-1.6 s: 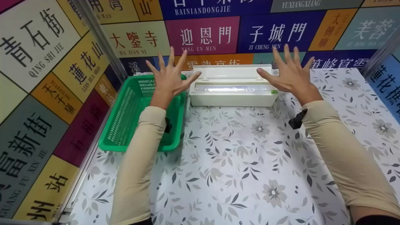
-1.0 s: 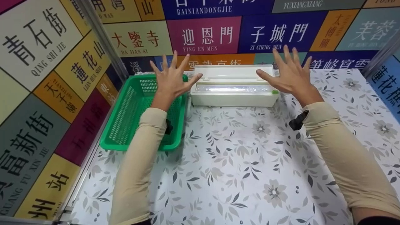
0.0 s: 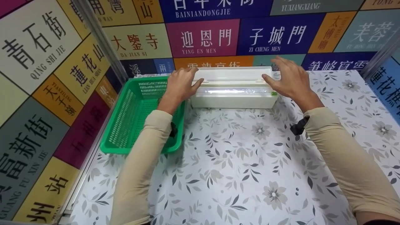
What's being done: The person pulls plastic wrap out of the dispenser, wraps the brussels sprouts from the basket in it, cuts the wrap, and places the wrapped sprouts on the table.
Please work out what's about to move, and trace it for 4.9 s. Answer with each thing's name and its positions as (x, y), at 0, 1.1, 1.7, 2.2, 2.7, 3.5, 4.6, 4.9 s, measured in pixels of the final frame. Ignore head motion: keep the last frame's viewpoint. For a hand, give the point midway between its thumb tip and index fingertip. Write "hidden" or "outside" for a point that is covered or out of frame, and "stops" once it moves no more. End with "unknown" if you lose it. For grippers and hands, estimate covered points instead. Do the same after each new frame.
left hand: (205, 72) (207, 87) (205, 89) (205, 88) (204, 84) (203, 79) stops
right hand: (271, 64) (271, 85) (272, 87) (271, 86) (273, 82) (274, 76) stops

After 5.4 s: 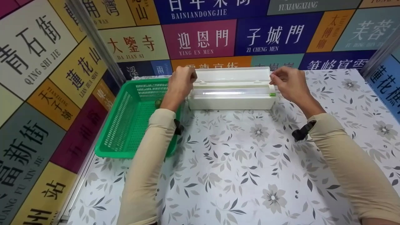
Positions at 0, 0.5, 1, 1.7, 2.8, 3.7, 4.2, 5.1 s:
clear plastic wrap: (232, 86) (232, 84) (233, 83) (232, 81) (233, 76) (234, 73) (234, 72) (235, 82)
left hand: (199, 76) (198, 72) (197, 70) (198, 67) (195, 58) (190, 51) (187, 50) (183, 70)
right hand: (274, 73) (276, 69) (276, 70) (278, 69) (285, 58) (294, 50) (298, 50) (301, 75)

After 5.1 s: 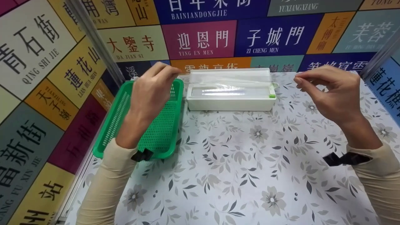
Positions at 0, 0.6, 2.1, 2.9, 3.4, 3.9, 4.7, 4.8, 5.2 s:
clear plastic wrap: (234, 83) (234, 100) (231, 127) stops
left hand: (183, 71) (181, 96) (190, 152) (193, 159) (185, 120) (170, 88) (170, 99) (170, 101) (169, 103)
right hand: (301, 77) (295, 108) (276, 157) stops

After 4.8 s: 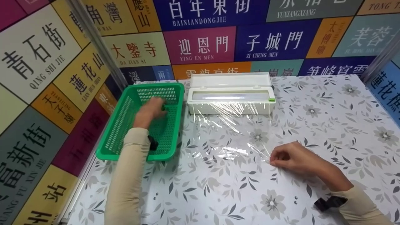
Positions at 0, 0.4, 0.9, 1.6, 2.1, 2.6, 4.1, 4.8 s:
green brussels sprout: (161, 108) (162, 108) (161, 109) (160, 111) (162, 108) (165, 96) (231, 136) (231, 140)
left hand: (171, 105) (170, 107) (166, 106) (167, 106) (169, 104) (172, 93) (237, 133) (237, 139)

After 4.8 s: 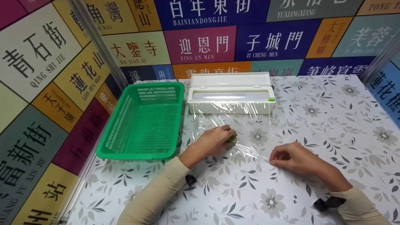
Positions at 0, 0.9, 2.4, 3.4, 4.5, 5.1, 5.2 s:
left hand: (237, 138) (232, 137) (198, 148) (202, 150) (204, 147) (204, 138) (205, 138)
right hand: (274, 161) (274, 161) (274, 160) (275, 157) (280, 144) (281, 138) (280, 136)

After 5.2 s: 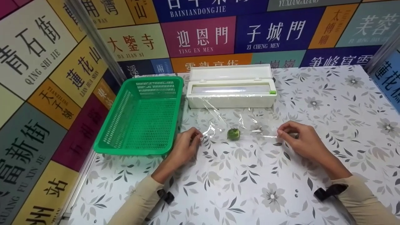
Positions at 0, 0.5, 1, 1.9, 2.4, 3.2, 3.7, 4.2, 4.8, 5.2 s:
clear plastic wrap: (234, 119) (234, 118) (234, 118) (233, 116) (234, 115) (235, 116) (236, 115) (233, 114) (229, 111) (230, 111)
green brussels sprout: (233, 134) (233, 134) (233, 134) (233, 134) (233, 134) (235, 126) (232, 126) (230, 125) stops
left hand: (204, 133) (204, 129) (203, 126) (206, 123) (205, 119) (239, 125) (237, 126) (237, 125) (236, 124) (234, 122)
right hand: (282, 130) (279, 127) (277, 125) (277, 123) (276, 118) (277, 119) (283, 114) (265, 115) (242, 118) (239, 121)

